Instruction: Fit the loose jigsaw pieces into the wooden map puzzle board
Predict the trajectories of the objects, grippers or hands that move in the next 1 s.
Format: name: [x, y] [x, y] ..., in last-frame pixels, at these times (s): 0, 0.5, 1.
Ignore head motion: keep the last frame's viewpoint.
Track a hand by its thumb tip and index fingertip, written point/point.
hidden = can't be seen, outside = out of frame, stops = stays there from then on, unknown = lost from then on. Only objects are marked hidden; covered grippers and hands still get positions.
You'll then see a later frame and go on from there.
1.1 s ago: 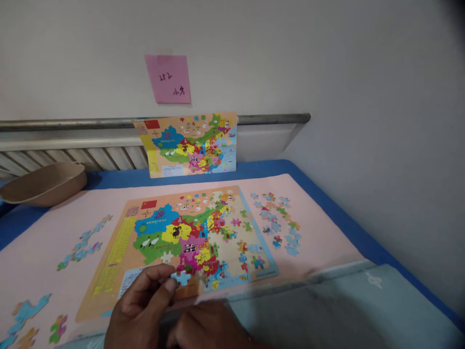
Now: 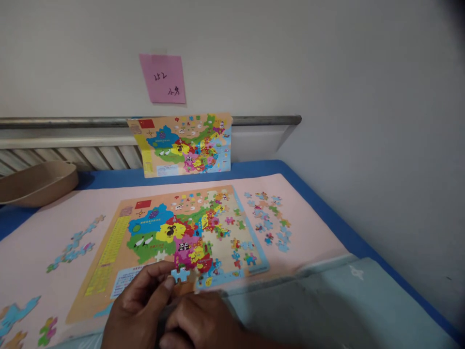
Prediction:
right hand: [156, 342]/[167, 334] [198, 263]/[196, 274] [187, 271]/[191, 272]

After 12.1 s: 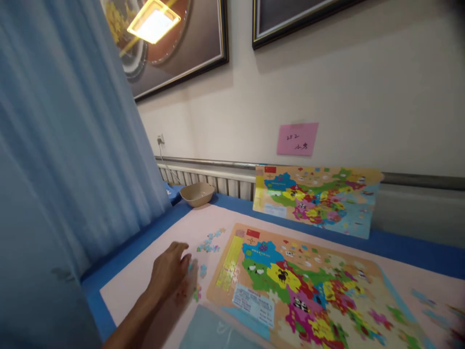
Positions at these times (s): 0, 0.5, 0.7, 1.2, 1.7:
tan plastic bowl: [198, 194] [199, 192] [198, 196] [203, 221] [203, 221]
left hand: [186, 252]/[189, 246] [200, 212]/[197, 211] [197, 217]/[194, 216] [198, 259]/[196, 252] outside

